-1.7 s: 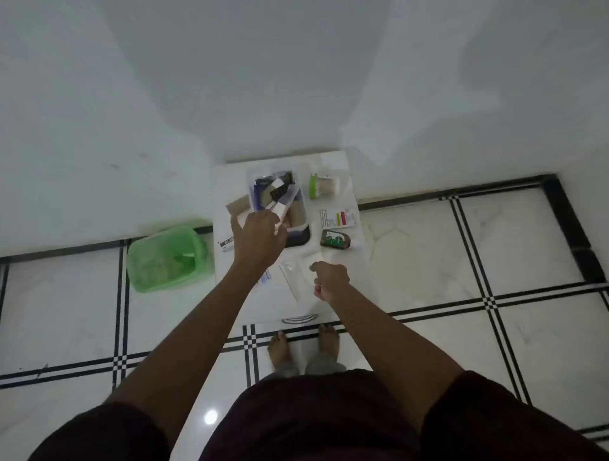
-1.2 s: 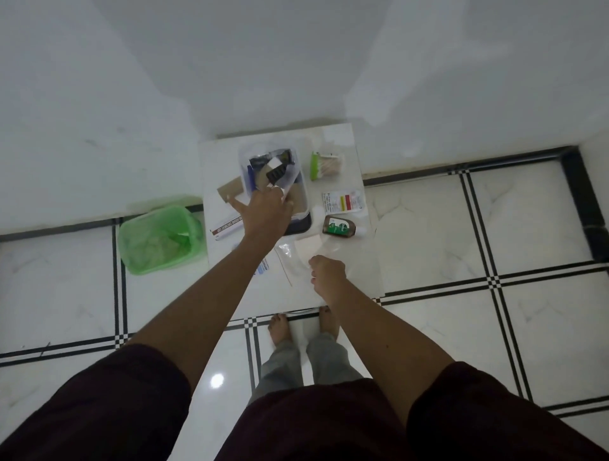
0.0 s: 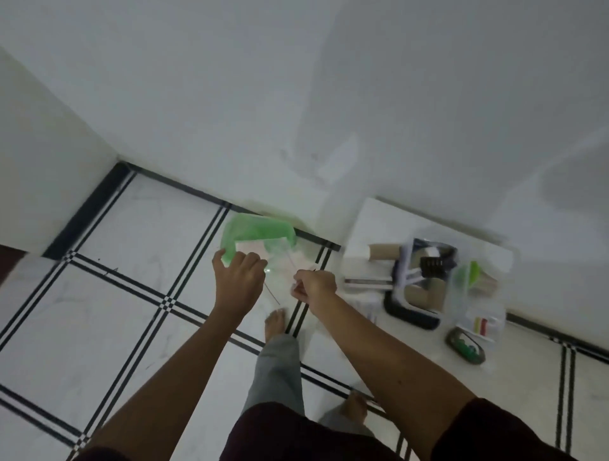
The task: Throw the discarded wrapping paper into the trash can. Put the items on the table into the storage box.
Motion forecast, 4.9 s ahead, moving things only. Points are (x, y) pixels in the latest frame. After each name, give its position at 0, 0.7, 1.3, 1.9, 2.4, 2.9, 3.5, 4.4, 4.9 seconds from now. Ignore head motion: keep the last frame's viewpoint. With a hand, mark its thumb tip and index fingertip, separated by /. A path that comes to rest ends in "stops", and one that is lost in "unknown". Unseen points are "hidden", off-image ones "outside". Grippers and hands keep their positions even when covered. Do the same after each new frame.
clear wrapper with white paper patch: (287, 267) (271, 244) (274, 250) stops
tan bandage roll: (383, 252) (383, 252) (383, 252) (383, 252) (383, 252) (382, 250) (384, 235) (429, 275) (430, 276)
cotton swab jar with green lid: (481, 278) (481, 278) (481, 278) (481, 278) (481, 278) (473, 276) (494, 249) (437, 251) (437, 253)
left hand: (251, 269)/(259, 268) (242, 252)/(241, 254) (258, 239)/(258, 236) (408, 329)/(408, 318) (397, 300)/(396, 289) (375, 254)/(376, 239) (378, 246)/(378, 227) (420, 288)/(420, 269) (425, 280)/(423, 267)
right hand: (293, 280)/(297, 279) (269, 249)/(273, 253) (283, 237)/(283, 230) (453, 322)/(451, 308) (491, 341)/(494, 321) (486, 297)/(483, 273) (487, 265)/(511, 243) (456, 262)/(459, 252) (456, 350)/(467, 335)

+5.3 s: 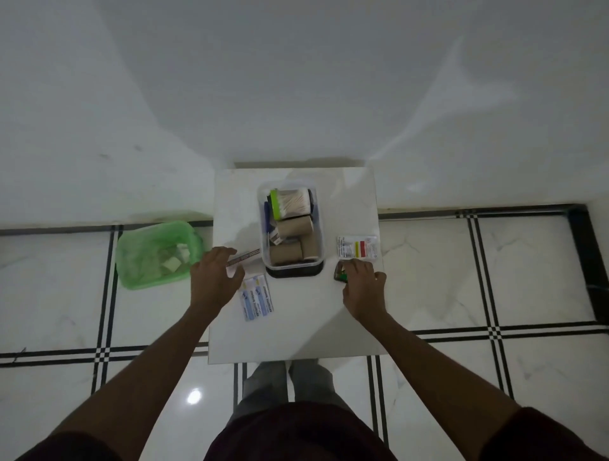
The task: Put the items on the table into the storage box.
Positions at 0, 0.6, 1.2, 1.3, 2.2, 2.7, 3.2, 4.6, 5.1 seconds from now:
brown bottle with green label: (344, 273) (339, 262) (278, 258) (279, 257) (276, 250) stops
slim white box with red stripe: (243, 258) (230, 254) (209, 252) (212, 252) (299, 238) (277, 238) stops
silver pill strip with red and yellow marks: (357, 247) (357, 247) (357, 247) (357, 247) (352, 248) (347, 250) (312, 222) (279, 258) (279, 258)
blue and white adhesive plaster strip: (255, 298) (255, 298) (255, 298) (255, 298) (255, 298) (255, 298) (257, 300) (281, 230) (293, 223)
left hand: (240, 269)/(234, 255) (228, 267)/(222, 252) (217, 262)/(206, 243) (221, 260)/(212, 242) (288, 252)/(285, 231) (250, 251)/(243, 246) (262, 304)/(243, 277) (278, 218)/(268, 214) (278, 234)/(266, 235)
right hand: (346, 295)/(347, 268) (333, 274)/(338, 251) (286, 258)/(278, 249) (287, 259)/(281, 250) (359, 264)/(355, 237) (352, 263)/(349, 240) (321, 219)/(319, 216) (317, 241)/(321, 234) (301, 240)/(305, 226)

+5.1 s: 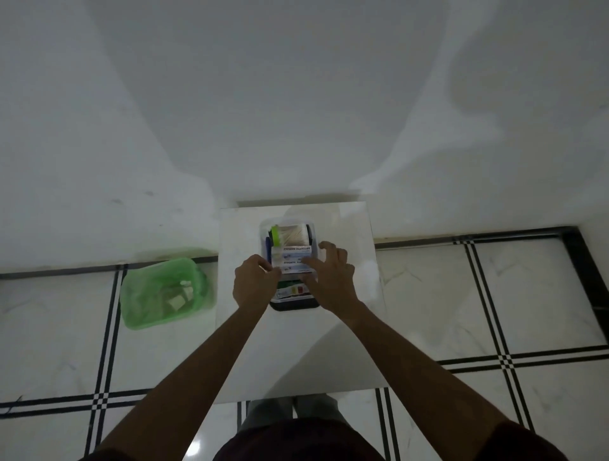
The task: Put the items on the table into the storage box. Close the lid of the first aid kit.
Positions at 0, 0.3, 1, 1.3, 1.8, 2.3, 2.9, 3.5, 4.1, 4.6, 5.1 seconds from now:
blue and white adhesive plaster strip: (293, 259) (270, 248) (270, 248) (270, 248) hidden hidden hidden hidden hidden hidden hidden
clear plastic storage box: (291, 263) (292, 262) (259, 270) (283, 267) (286, 280) hidden hidden hidden hidden hidden hidden
black lid with first aid label: (295, 305) (295, 305) (311, 260) (316, 252) (291, 264) (281, 268) (283, 263) stops
left hand: (279, 267)/(268, 269) (267, 265)/(260, 261) (232, 286)/(236, 275) (256, 281)/(259, 271) (272, 271)/(265, 274) (260, 275)/(254, 272) (260, 271)/(254, 269) (258, 269)/(256, 265) (259, 265)/(259, 274) (259, 258)/(260, 273) (253, 215)/(256, 227)
right hand: (302, 273)/(305, 259) (328, 261)/(331, 255) (332, 267)/(336, 271) (316, 258)/(320, 246) (269, 301)/(275, 297) (310, 290)/(316, 288) (313, 281)/(319, 278) (311, 289)/(318, 286) (311, 288)/(317, 284) (312, 254)/(309, 267) (309, 217)/(310, 223)

